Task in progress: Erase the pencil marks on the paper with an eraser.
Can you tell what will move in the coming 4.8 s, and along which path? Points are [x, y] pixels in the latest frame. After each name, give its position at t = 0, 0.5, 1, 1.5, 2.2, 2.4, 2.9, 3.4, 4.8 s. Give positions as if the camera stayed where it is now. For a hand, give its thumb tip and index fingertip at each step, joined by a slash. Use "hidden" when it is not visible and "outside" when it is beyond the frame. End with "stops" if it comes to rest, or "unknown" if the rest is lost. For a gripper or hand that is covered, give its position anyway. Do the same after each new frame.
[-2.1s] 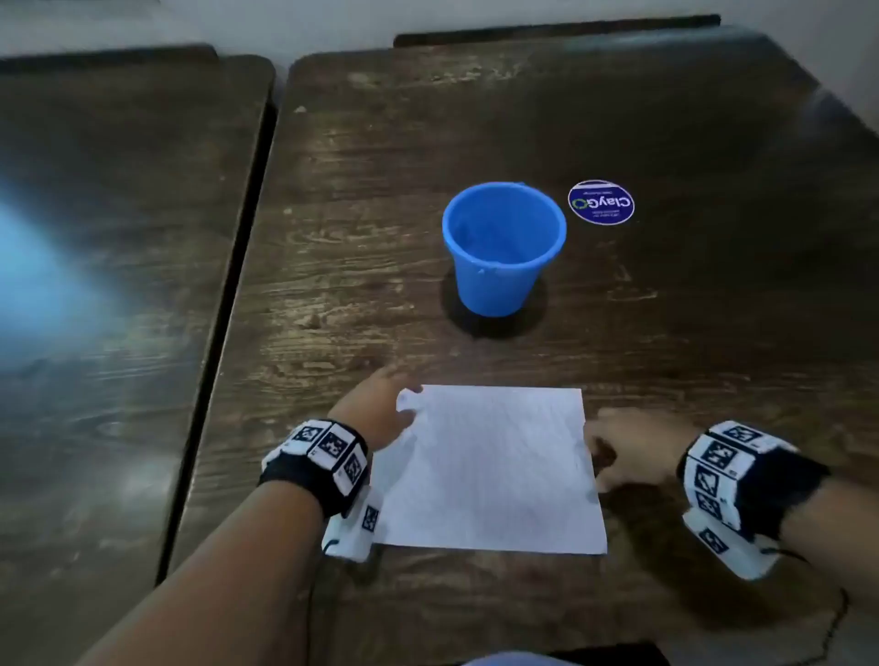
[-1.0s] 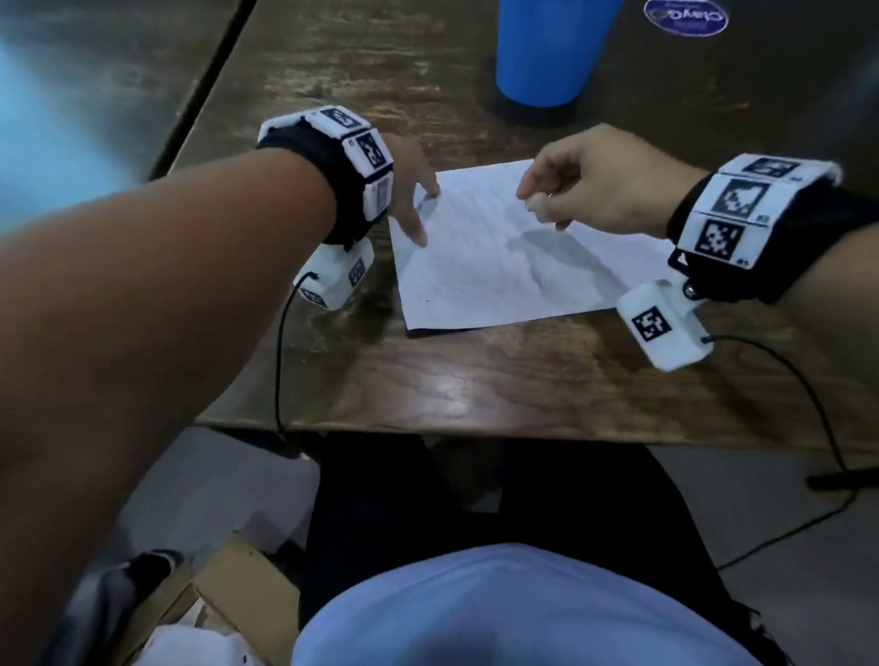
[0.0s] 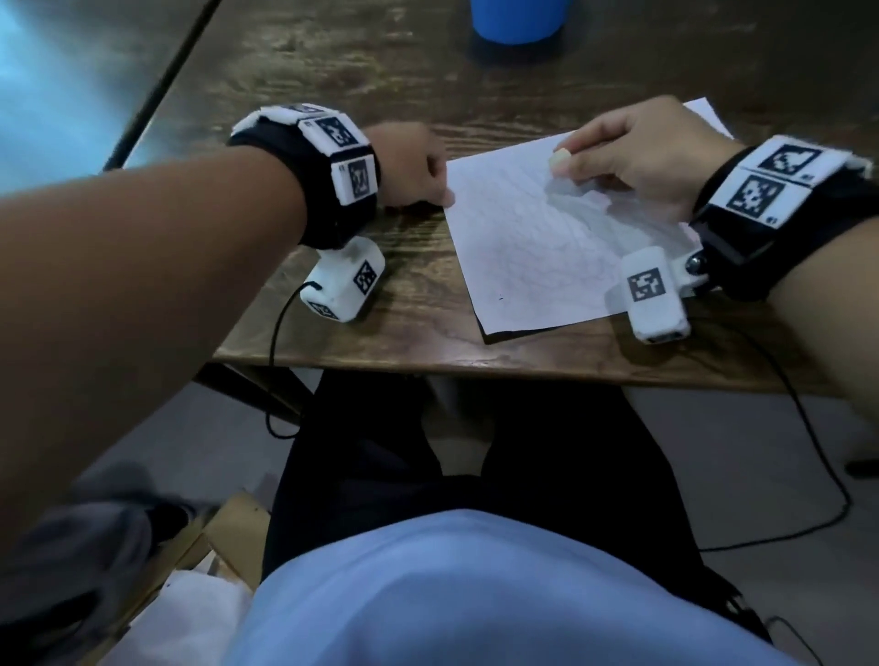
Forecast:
small white eraser: [560, 161] [500, 170] [505, 135] [515, 118] [524, 146] [528, 143] [495, 128] [461, 111] [458, 109]
left hand: [454, 193]/[434, 189] [464, 199]/[437, 153] [451, 148]/[452, 96] [447, 144]/[454, 89] [459, 183]/[444, 103] [459, 181]/[426, 99] [448, 190]/[452, 106] stops
right hand: [548, 172]/[552, 163] [496, 171]/[501, 165] [500, 138]/[508, 133] [507, 116]/[513, 116] [521, 137]/[522, 146] [527, 136]/[529, 144] [489, 129]/[493, 129] [456, 111]/[463, 108] [455, 109]/[461, 112]

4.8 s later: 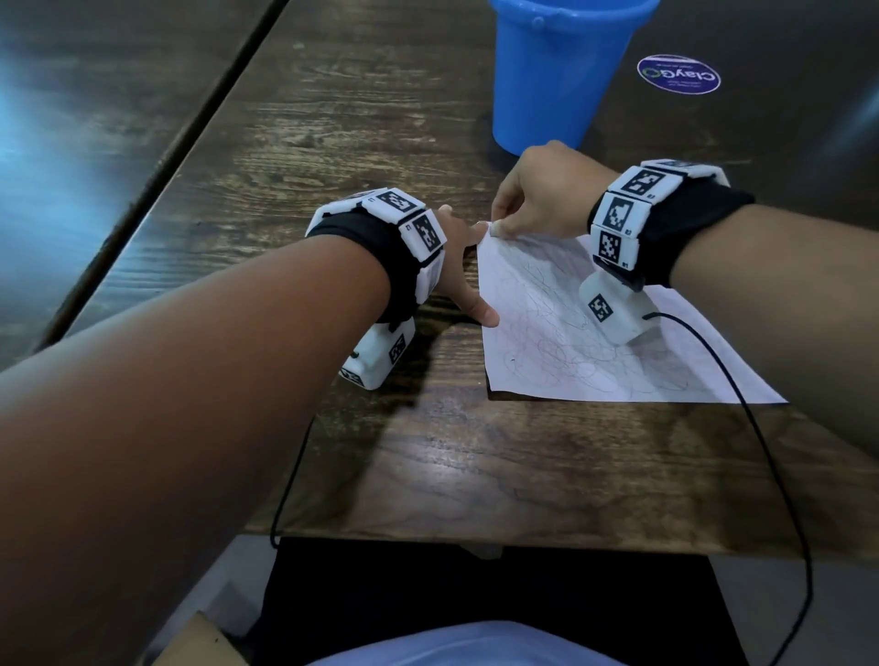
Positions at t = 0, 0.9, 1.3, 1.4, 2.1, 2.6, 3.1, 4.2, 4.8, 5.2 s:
small white eraser: [494, 229] [490, 262] [490, 228] [490, 236] [493, 225] [491, 257] [492, 238] [498, 249] [498, 259] [499, 278]
right hand: [491, 230]/[496, 232] [493, 265]/[496, 265] [489, 226]/[494, 228] [492, 236]/[493, 238] [490, 224]/[493, 227] [491, 258]/[493, 259] [494, 238]/[491, 237] [496, 251]/[499, 254] [497, 265]/[498, 267] [496, 283]/[498, 281]

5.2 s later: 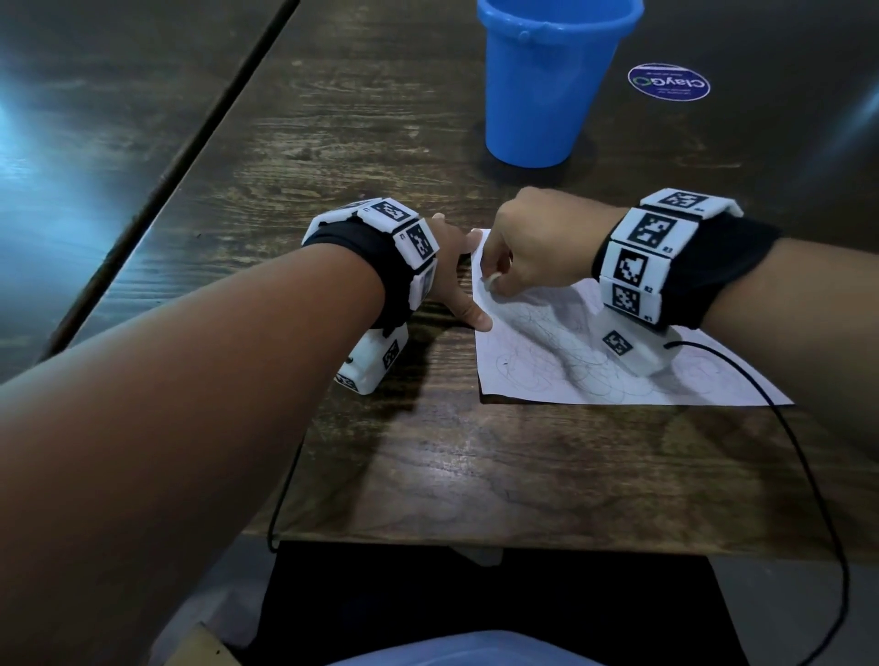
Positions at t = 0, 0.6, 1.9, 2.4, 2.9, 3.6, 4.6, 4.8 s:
small white eraser: [492, 283] [489, 263] [497, 261] [500, 265] [508, 255] [495, 238] [499, 246] [498, 238]
right hand: [488, 288]/[490, 287] [487, 263]/[486, 265] [495, 260]/[494, 260] [496, 265]/[496, 263] [507, 254]/[505, 254] [497, 232]/[493, 235] [501, 248]/[496, 247] [497, 239]/[496, 238]

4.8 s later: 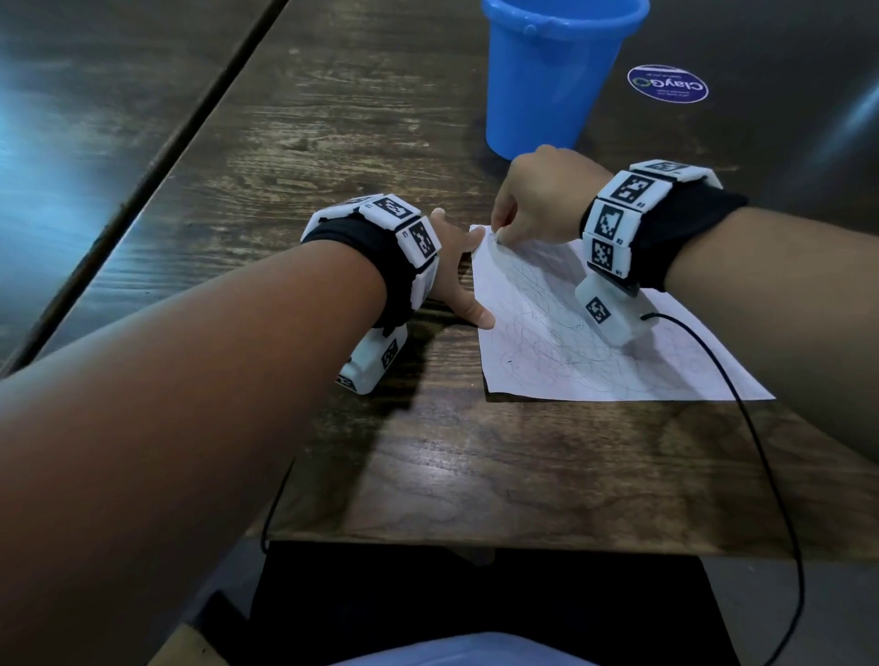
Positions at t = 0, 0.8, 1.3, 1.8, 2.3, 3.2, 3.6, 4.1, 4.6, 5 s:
small white eraser: [499, 235] [493, 286] [494, 299] [491, 279] [492, 279] [492, 291] [496, 317] [498, 317] [499, 309] [502, 332]
left hand: [487, 319]/[477, 221] [487, 321]/[477, 229] [485, 321]/[476, 235] [488, 305]/[476, 222] [490, 286]/[470, 225] [485, 283]/[479, 225] [485, 292]/[481, 224] [487, 296]/[480, 225] stops
right hand: [498, 236]/[497, 235] [493, 288]/[491, 285] [490, 301]/[484, 295] [489, 282]/[491, 277] [490, 278]/[484, 277] [488, 292]/[488, 292] [491, 320]/[485, 312] [493, 319]/[489, 312] [490, 310]/[491, 307] [497, 336]/[501, 339]

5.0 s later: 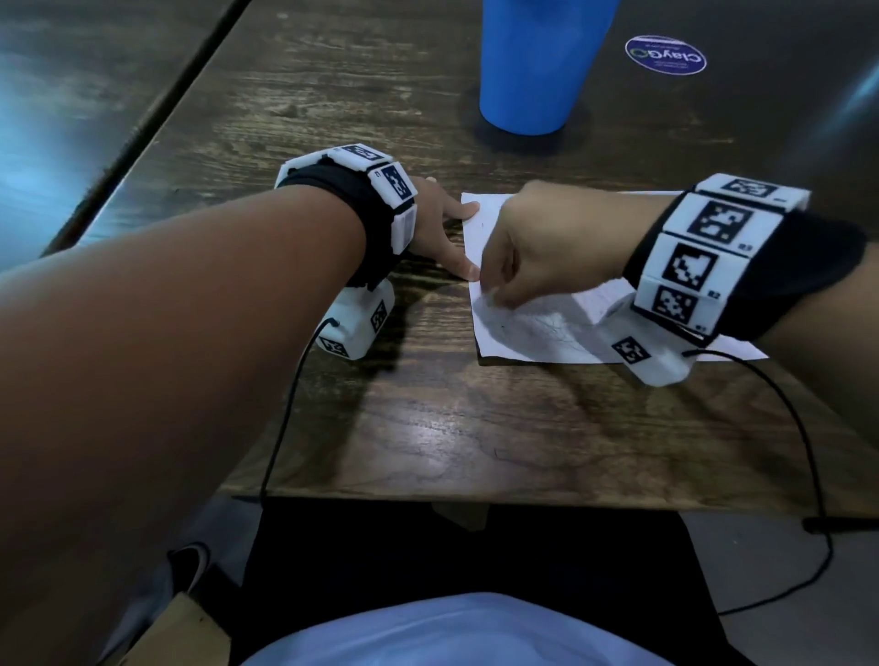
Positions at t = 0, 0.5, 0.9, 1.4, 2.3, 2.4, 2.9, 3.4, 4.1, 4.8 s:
small white eraser: [492, 297] [485, 313] [498, 339] [496, 323] [495, 283] [496, 315] [506, 326] [505, 330] [494, 265] [494, 270]
right hand: [487, 300]/[491, 303] [483, 313]/[491, 315] [495, 338]/[496, 337] [494, 320]/[486, 320] [491, 284]/[491, 284] [497, 315]/[497, 317] [503, 325]/[502, 324] [501, 327]/[505, 328] [489, 264]/[488, 262] [490, 271]/[493, 269]

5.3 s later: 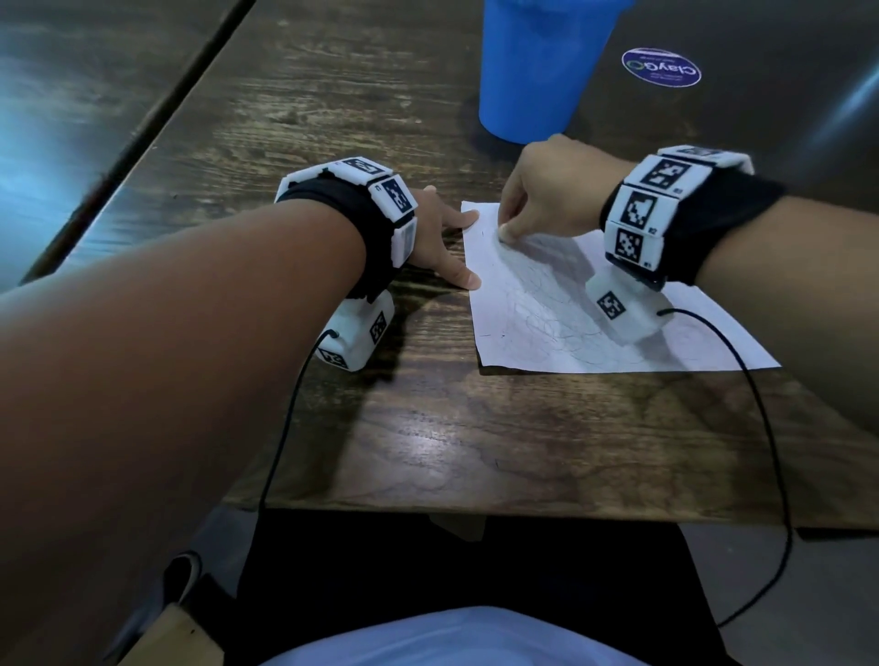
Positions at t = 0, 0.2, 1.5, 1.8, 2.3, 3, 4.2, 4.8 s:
small white eraser: [503, 235] [500, 266] [490, 332] [490, 331] [501, 322] [506, 357] [551, 282] [556, 282]
left hand: [478, 281]/[474, 205] [480, 281]/[475, 205] [481, 302]/[472, 212] [482, 302]/[473, 212] [479, 301]/[471, 209] [476, 298]/[471, 208] [463, 268]/[489, 255] [473, 300]/[508, 323]
right hand: [498, 235]/[504, 233] [496, 267]/[495, 264] [489, 334]/[481, 331] [486, 331]/[479, 328] [491, 323]/[485, 323] [503, 355]/[501, 356] [553, 276]/[551, 280] [551, 279]/[551, 280]

